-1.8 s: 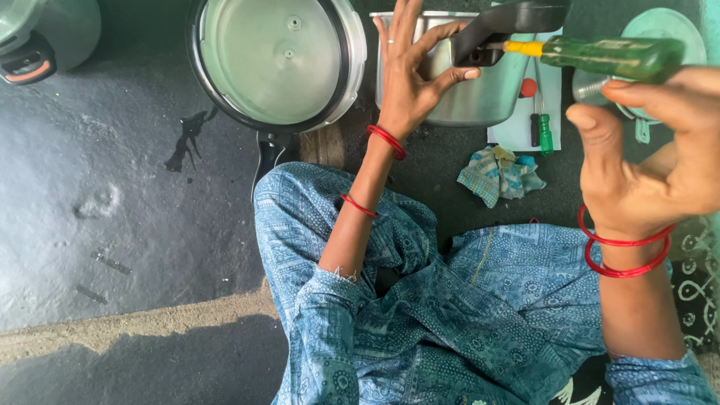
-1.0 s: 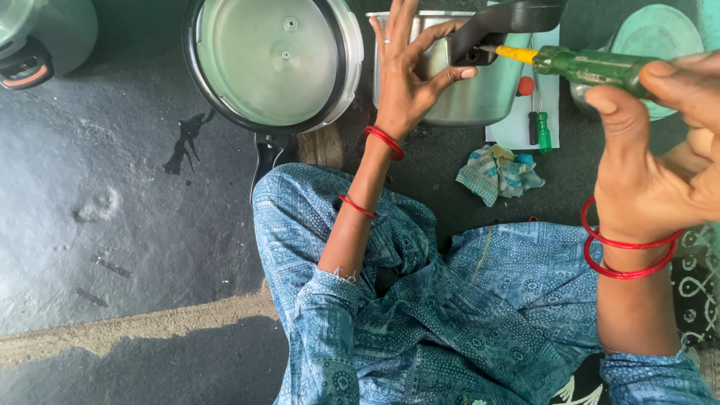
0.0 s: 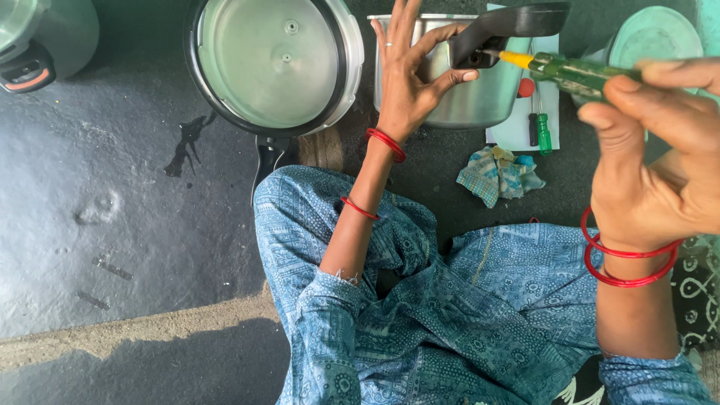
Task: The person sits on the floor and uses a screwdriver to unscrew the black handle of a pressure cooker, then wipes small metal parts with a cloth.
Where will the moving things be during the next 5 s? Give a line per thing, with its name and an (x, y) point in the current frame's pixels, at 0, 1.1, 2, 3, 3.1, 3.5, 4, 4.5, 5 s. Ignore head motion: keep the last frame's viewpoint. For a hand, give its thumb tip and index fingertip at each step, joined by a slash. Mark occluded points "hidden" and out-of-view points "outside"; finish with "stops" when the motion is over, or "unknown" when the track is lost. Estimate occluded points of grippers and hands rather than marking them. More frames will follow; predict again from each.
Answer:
large green screwdriver with yellow sleeve: (562, 71) (578, 56) (358, 149) (567, 153) (592, 124) (561, 80) (555, 88) (550, 86) (551, 59)
long black cooker handle: (506, 25) (508, 25) (476, 45) (493, 33) (496, 32) (499, 29) (504, 29) stops
right hand: (591, 112)/(629, 80) (636, 85)/(661, 65) (405, 196)/(379, 181) (564, 160)/(640, 142) (588, 134)/(692, 105) (573, 98)/(657, 77) (586, 99)/(604, 99) (568, 112)/(591, 102) (595, 82)/(627, 58)

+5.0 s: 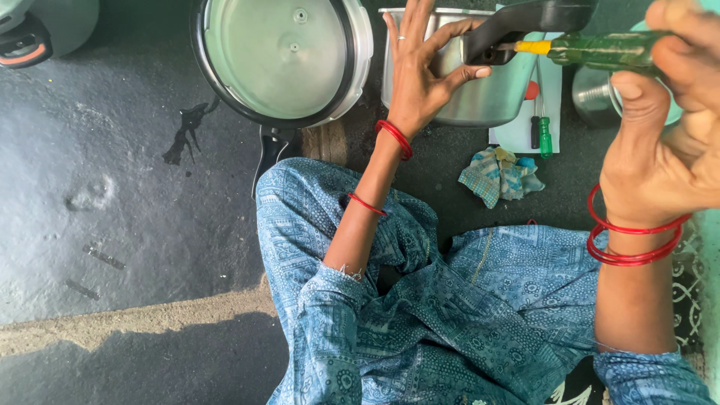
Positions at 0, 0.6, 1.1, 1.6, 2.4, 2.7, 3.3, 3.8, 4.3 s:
large green screwdriver with yellow sleeve: (579, 49) (571, 61) (579, 63) (581, 65) (589, 65) (583, 65) (578, 65) (580, 64) (582, 54)
right hand: (623, 75)/(660, 50) (605, 93)/(648, 64) (595, 110)/(649, 83) (583, 116)/(658, 95) (618, 89)/(650, 51) (597, 104)/(661, 75) (595, 96)/(644, 72) (601, 100)/(646, 73) (619, 91)/(647, 60)

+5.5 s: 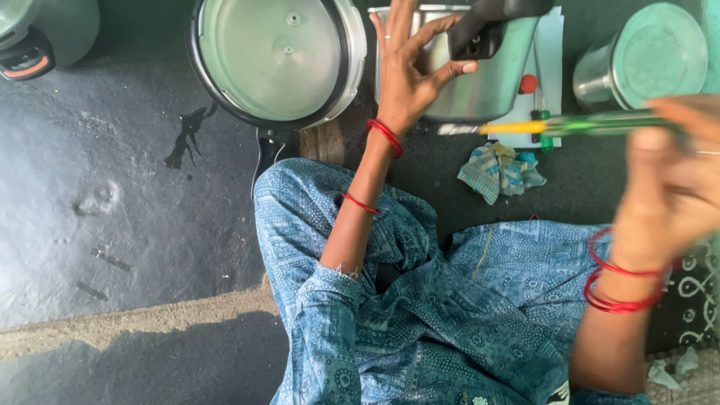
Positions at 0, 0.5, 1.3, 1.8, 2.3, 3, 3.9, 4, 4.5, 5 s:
large green screwdriver with yellow sleeve: (562, 126) (454, 157) (447, 159) stops
long black cooker handle: (493, 15) (476, 27) (508, 10) (510, 2) (507, 0) outside (522, 7) stops
left hand: (475, 68)/(454, 18) (470, 67)/(448, 21) (475, 64)/(461, 16) (477, 62)/(463, 14) (477, 63)/(462, 13) (482, 65)/(469, 14) stops
right hand: (644, 137)/(634, 157) (484, 153)/(490, 145) (483, 49)/(492, 39) (482, 58)/(493, 38) (496, 56)/(496, 39) (493, 51)/(496, 42) (490, 50)/(499, 44) (486, 46)/(501, 46) (484, 48)/(498, 40) (484, 48)/(500, 56)

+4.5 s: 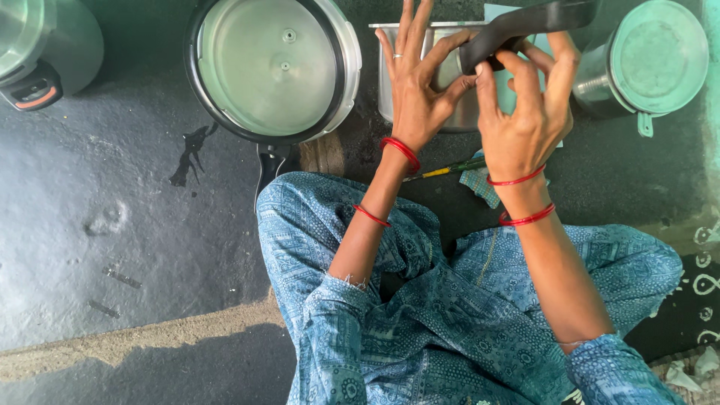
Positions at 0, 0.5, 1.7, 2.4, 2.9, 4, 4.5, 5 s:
long black cooker handle: (522, 24) (519, 19) (521, 20) (515, 25) (474, 58) (511, 43) (598, 52) (553, 94)
small metal screw: hidden hidden hidden (505, 61) (526, 125) hidden (493, 133) (493, 133)
U-shaped metal bracket: hidden hidden hidden hidden hidden hidden (472, 69) (457, 79)
left hand: (480, 78)/(469, 34) (483, 77)/(470, 33) (483, 81)/(470, 37) (483, 82)/(464, 39) (470, 88)/(451, 44) (479, 91)/(461, 44) (476, 93)/(467, 52) (471, 101)/(457, 62)
right hand: (482, 63)/(496, 55) (483, 63)/(499, 70) (493, 64)/(493, 57) (508, 67)/(518, 59) (533, 126)/(538, 123) (512, 49)/(542, 23) (654, 73)/(650, 70) (558, 99)/(572, 98)

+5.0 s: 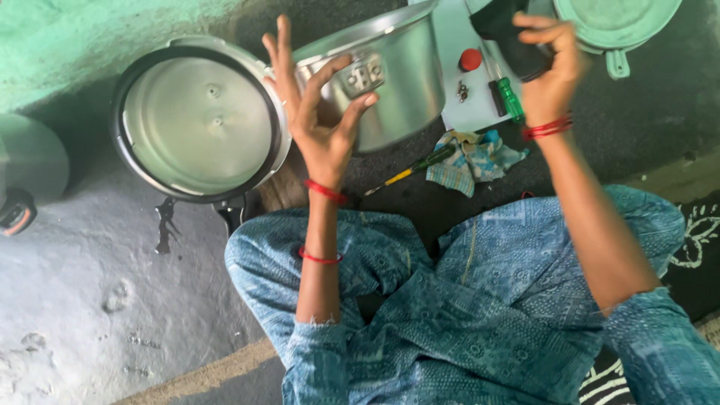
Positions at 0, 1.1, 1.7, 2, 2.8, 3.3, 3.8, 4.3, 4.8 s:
aluminium pressure cooker pot: (366, 79) (368, 78) (368, 90) (372, 99) (369, 94) (366, 94) stops
long black cooker handle: (512, 34) (442, 44) (458, 63) stops
U-shaped metal bracket: (362, 75) (356, 75) (359, 81) (364, 96) (490, 115) (481, 124) stops
small bright green screwdriver: (507, 90) (507, 90) (507, 90) (507, 90) (507, 90) (535, 104) (544, 92) (582, 92) (600, 99)
left hand: (383, 97)/(349, 63) (377, 100)/(344, 65) (373, 103)/(346, 67) (334, 94)/(347, 73) (302, 85)/(307, 80) (296, 85)/(302, 81) (297, 82)/(303, 80) (296, 85)/(302, 80) (292, 86)/(299, 81)
right hand: (519, 39)/(532, 34) (450, 70)/(434, 63) (362, 106)/(367, 64) (374, 104)/(379, 77) (496, 129)/(499, 111) (503, 111)/(515, 97) (509, 90)/(518, 81) (524, 89)/(535, 79) (511, 90)/(521, 84)

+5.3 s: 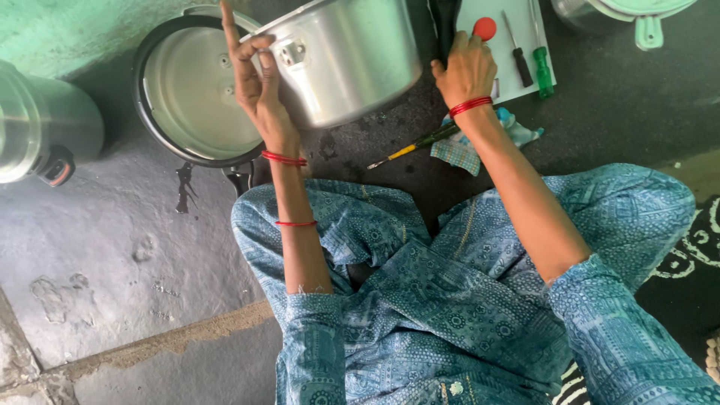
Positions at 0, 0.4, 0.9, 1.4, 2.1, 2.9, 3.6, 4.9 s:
aluminium pressure cooker pot: (340, 58) (340, 62) (340, 60) (339, 58) (339, 63) (334, 76) (385, 84) (380, 77)
small bright green screwdriver: (542, 61) (542, 61) (531, 62) (523, 64) (517, 73) (536, 61) (549, 53) (549, 53)
left hand: (268, 53)/(273, 47) (270, 51)/(275, 44) (271, 49)/(276, 42) (272, 48)/(277, 40) (272, 52)/(281, 44) (267, 63)/(270, 51) (321, 84)/(317, 52) (337, 63)/(304, 31)
right hand: (434, 62)/(460, 49) (445, 54)/(474, 47) (535, 70)/(540, 48) (531, 70)/(538, 52) (509, 76)/(522, 68) (379, 31)/(383, 29) (354, 64)/(348, 60) (279, 61)/(252, 33)

